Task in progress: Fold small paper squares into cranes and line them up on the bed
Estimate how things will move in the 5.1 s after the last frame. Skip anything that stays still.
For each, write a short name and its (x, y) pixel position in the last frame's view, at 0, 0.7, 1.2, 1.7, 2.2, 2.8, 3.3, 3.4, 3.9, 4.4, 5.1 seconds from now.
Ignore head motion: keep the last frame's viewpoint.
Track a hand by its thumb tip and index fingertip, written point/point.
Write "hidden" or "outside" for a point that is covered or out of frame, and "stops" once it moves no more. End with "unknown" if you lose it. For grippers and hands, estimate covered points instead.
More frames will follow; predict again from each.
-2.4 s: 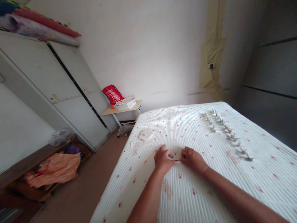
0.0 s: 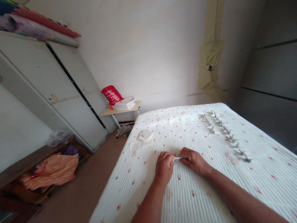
small folded paper piece: (178, 159) (176, 158) (176, 162) (174, 161) (173, 161) (174, 162) (172, 166) (173, 167) (175, 163) (176, 161) (174, 160)
left hand: (172, 160)/(176, 159) (169, 160)/(174, 158) (169, 160)/(175, 160) (169, 161)/(171, 160) (167, 164)/(171, 163) (169, 166)/(173, 165) (168, 168)/(173, 166) (171, 170)/(174, 168) (176, 170)/(176, 172) (175, 168)/(176, 170) (173, 162)/(172, 164)
right hand: (183, 160)/(179, 162) (182, 159)/(177, 159) (178, 163)/(175, 163) (177, 163)/(176, 166) (176, 164)/(177, 167) (177, 164)/(177, 166) (175, 166)/(176, 168) (177, 167)/(176, 169) (178, 161)/(175, 161) (184, 160)/(175, 157) (177, 159)/(175, 162)

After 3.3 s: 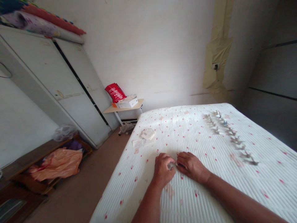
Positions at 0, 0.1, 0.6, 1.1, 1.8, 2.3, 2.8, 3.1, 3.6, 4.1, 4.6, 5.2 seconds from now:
small folded paper piece: (174, 165) (176, 166) (178, 162) (179, 161) (177, 159) (176, 158) stops
left hand: (171, 167)/(176, 165) (174, 168)/(177, 167) (179, 169)/(179, 171) (177, 167)/(179, 169) (175, 161)/(175, 163) (174, 158)/(173, 162) (173, 159)/(173, 163) (172, 159)/(173, 163) (172, 159)/(174, 162) (172, 160)/(174, 163) (173, 164)/(174, 165) (173, 165)/(175, 164)
right hand: (178, 165)/(179, 167) (180, 166)/(179, 168) (181, 160)/(178, 160) (187, 160)/(179, 156) (180, 158)/(177, 161) (178, 158)/(178, 161) (178, 157)/(179, 161) (179, 156)/(178, 160) (180, 155)/(179, 157) (179, 157)/(178, 160) (178, 157)/(177, 160) (180, 155)/(178, 156)

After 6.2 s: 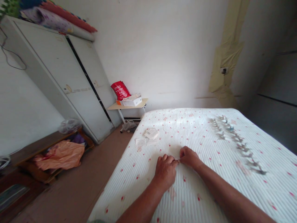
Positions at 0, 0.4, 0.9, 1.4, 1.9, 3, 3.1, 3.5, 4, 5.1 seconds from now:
left hand: (174, 166)/(180, 163) (175, 167)/(180, 163) (175, 167)/(181, 162) (181, 167)/(180, 163) (185, 166)/(181, 161) (175, 161)/(178, 161) stops

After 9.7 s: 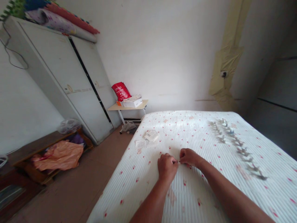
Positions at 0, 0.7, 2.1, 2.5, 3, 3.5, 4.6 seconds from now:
right hand: (182, 162)/(181, 160) (186, 162)/(182, 162) (187, 163)/(181, 163) (185, 166)/(183, 167) (181, 164)/(181, 164) (182, 162)/(180, 162) (183, 164)/(182, 168)

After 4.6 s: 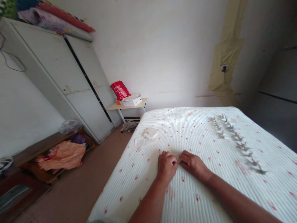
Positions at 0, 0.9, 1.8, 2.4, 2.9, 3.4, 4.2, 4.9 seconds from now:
left hand: (175, 162)/(177, 165) (175, 163)/(177, 164) (175, 161)/(175, 163) (174, 161)/(174, 161) (174, 161)/(175, 161) (174, 161)/(175, 161) (174, 160)/(175, 160) (182, 167)/(177, 161)
right hand: (182, 161)/(180, 164) (182, 159)/(181, 165) (182, 160)/(181, 161) (183, 160)/(181, 161) (182, 161)/(181, 160) (185, 160)/(182, 159) (185, 159)/(181, 161) (186, 159)/(177, 158)

